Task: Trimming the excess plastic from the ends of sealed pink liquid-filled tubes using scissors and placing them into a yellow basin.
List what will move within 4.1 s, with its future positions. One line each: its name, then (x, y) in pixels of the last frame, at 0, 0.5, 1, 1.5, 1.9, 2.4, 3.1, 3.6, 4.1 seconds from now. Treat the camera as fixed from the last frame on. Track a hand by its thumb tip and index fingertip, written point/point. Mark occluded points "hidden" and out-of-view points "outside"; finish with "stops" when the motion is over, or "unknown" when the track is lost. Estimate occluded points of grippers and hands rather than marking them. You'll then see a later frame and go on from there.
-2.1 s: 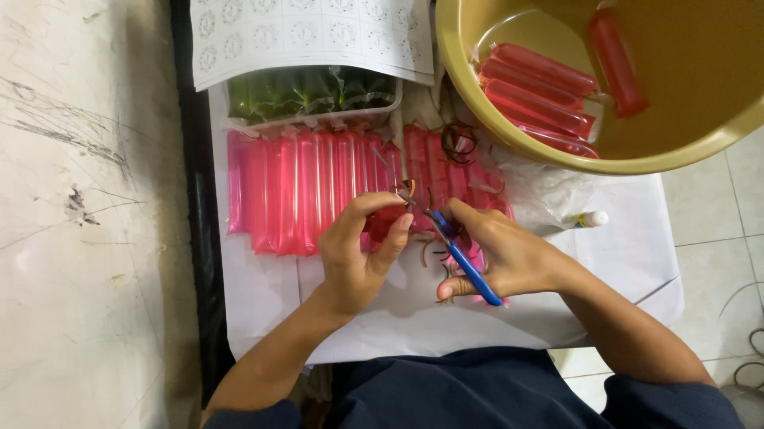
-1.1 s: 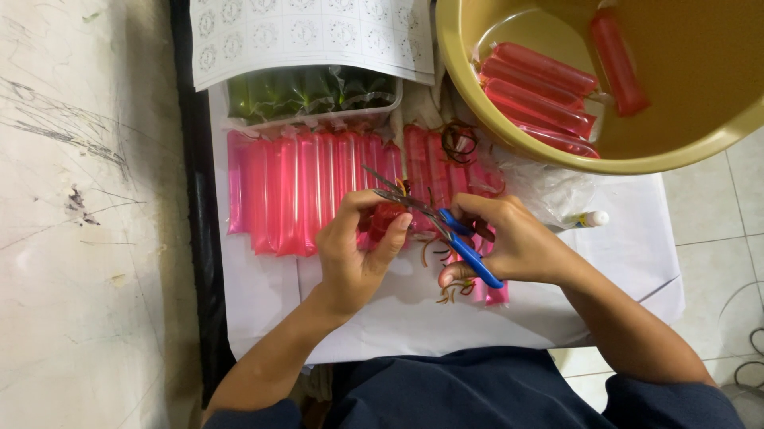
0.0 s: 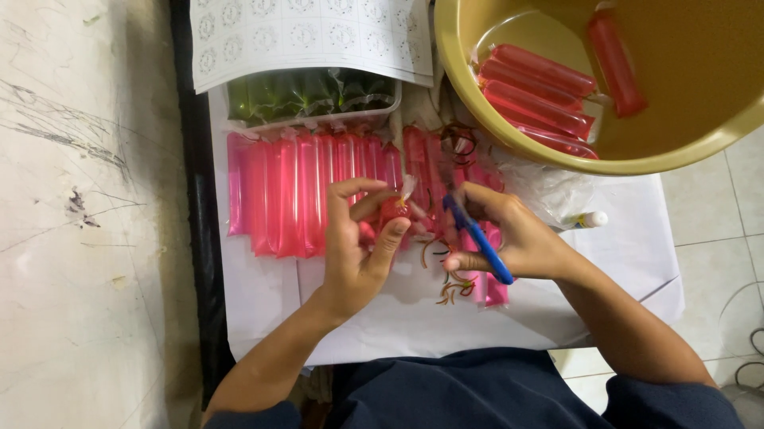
blue-handled scissors: (458, 205) (457, 201) (670, 122) (610, 50) (606, 32) (623, 26) (467, 188) (437, 217) (434, 210)
pink liquid-filled tube: (393, 217) (403, 223) (544, 97) (575, 82) (553, 70) (560, 45) stops
pink liquid-filled tube: (374, 160) (374, 160) (374, 160) (374, 160) (374, 160) (375, 172) (394, 196) (398, 196) (408, 201)
left hand: (406, 222)/(384, 187) (390, 223)/(364, 188) (402, 202)/(391, 171) (393, 214)/(399, 182) (354, 216)/(382, 174) (366, 217)/(385, 180) (398, 208)/(391, 166) (401, 207)/(381, 163) (414, 213)/(394, 162)
right hand: (439, 269)/(449, 224) (419, 266)/(431, 232) (567, 175)/(596, 140) (597, 107)/(644, 71) (596, 97)/(637, 58) (591, 96)/(650, 49) (462, 264)/(452, 216) (440, 287)/(442, 247) (438, 276)/(439, 244)

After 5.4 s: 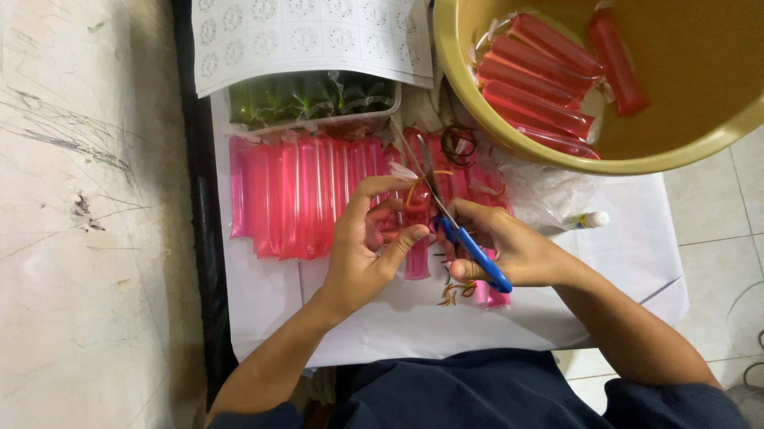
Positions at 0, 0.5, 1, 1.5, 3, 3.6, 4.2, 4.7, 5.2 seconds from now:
blue-handled scissors: (441, 209) (441, 209) (440, 209) (439, 209) (440, 209) (442, 208) (447, 202) (451, 197) (463, 185)
pink liquid-filled tube: (415, 207) (413, 209) (416, 209) (414, 208) (413, 208) (413, 209) (389, 223) (417, 227) (425, 228)
left hand: (421, 224)/(404, 182) (421, 223)/(402, 181) (424, 224)/(406, 186) (421, 223)/(404, 186) (419, 225)/(401, 187) (424, 230)/(396, 183) (420, 217)/(393, 193) (408, 229)/(418, 204) (417, 223)/(414, 211)
right hand: (441, 274)/(440, 243) (440, 276)/(442, 243) (441, 277)/(443, 244) (438, 278)/(444, 244) (446, 290)/(451, 247) (446, 290)/(451, 247) (430, 269)/(443, 230) (415, 254)/(430, 219) (423, 250)/(432, 216)

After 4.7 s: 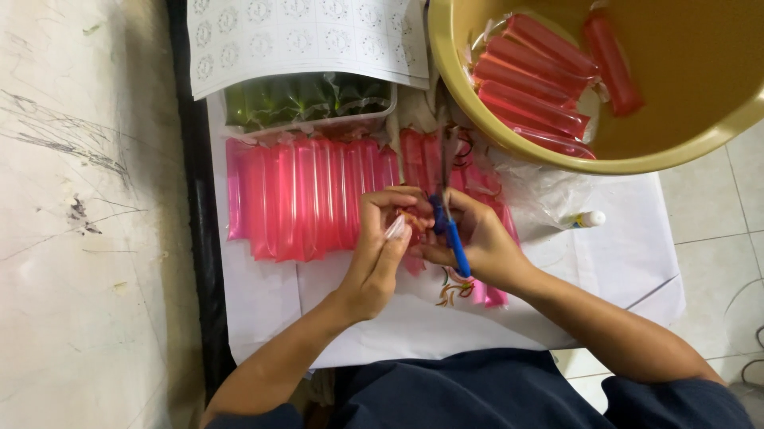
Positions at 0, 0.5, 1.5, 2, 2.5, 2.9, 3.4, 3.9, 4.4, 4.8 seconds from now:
blue-handled scissors: (446, 197) (458, 185) (431, 221) (432, 218) (428, 215) (429, 214) (429, 215) (430, 214) (444, 210) (530, 150)
pink liquid-filled tube: (412, 228) (420, 229) (386, 225) (387, 222) (389, 225) (390, 225) (389, 225) (394, 225) (409, 226) (442, 167)
left hand: (403, 229)/(413, 205) (412, 223)/(409, 211) (393, 206)/(386, 199) (397, 204)/(387, 200) (405, 209)/(389, 201) (405, 209)/(388, 199) (405, 210)/(387, 202) (406, 209)/(388, 204) (403, 205)/(391, 202) (387, 195)/(349, 145)
right hand: (411, 254)/(426, 219) (419, 250)/(428, 216) (435, 294)/(442, 240) (437, 293)/(450, 235) (437, 285)/(459, 232) (439, 279)/(466, 230) (437, 279)/(466, 233) (439, 279)/(469, 233) (422, 255)/(440, 209) (466, 213)/(484, 180)

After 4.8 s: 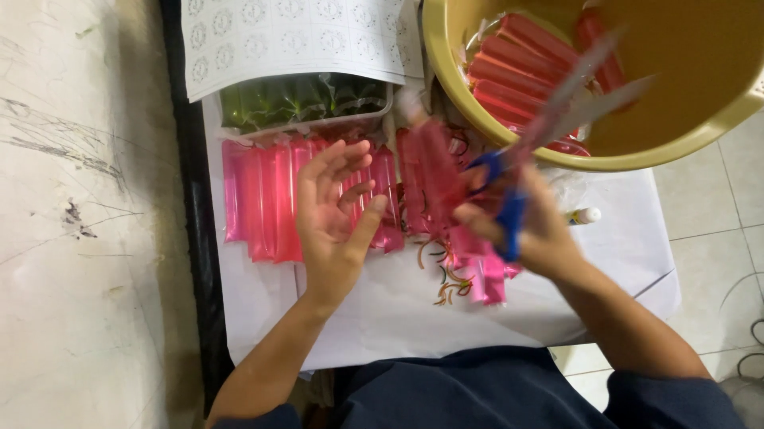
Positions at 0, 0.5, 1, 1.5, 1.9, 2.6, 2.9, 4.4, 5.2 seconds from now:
blue-handled scissors: (525, 149) (613, 65) (615, 45) (482, 149) (454, 184) (441, 188) (439, 194) (434, 205) (436, 205)
pink liquid-filled tube: (438, 167) (555, 81) (561, 80) (571, 85) stops
pink liquid-filled tube: (364, 185) (364, 185) (366, 159) (390, 163) (386, 181) (369, 186) (364, 187) (366, 192) (369, 192)
left hand: (384, 195)/(346, 147) (379, 208)/(355, 161) (343, 177)/(346, 152) (394, 195)/(384, 153) (381, 168)/(390, 148) (383, 163)/(380, 160) stops
right hand: (463, 213)/(480, 179) (577, 115)/(608, 80) (562, 108)/(618, 79) (468, 223)/(461, 186) (442, 237)/(445, 208) (439, 244)/(443, 220) (438, 253)/(442, 227) (433, 272)/(442, 232) (439, 272)/(447, 232)

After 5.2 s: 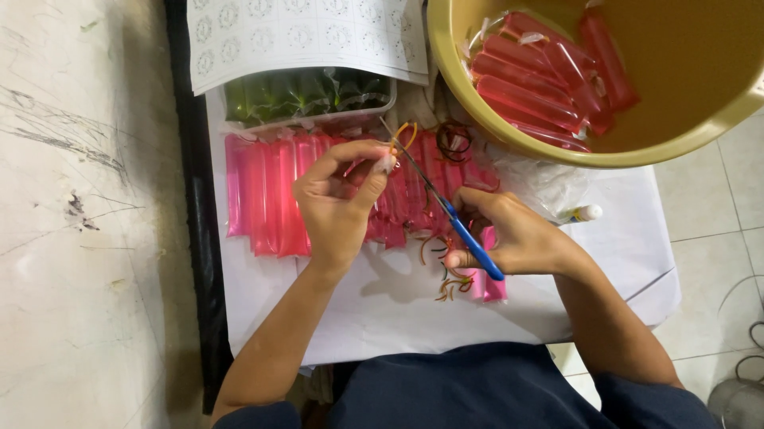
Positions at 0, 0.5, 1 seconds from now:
right hand: (442, 268)/(450, 227) (442, 260)/(461, 217) (446, 249)/(475, 212)

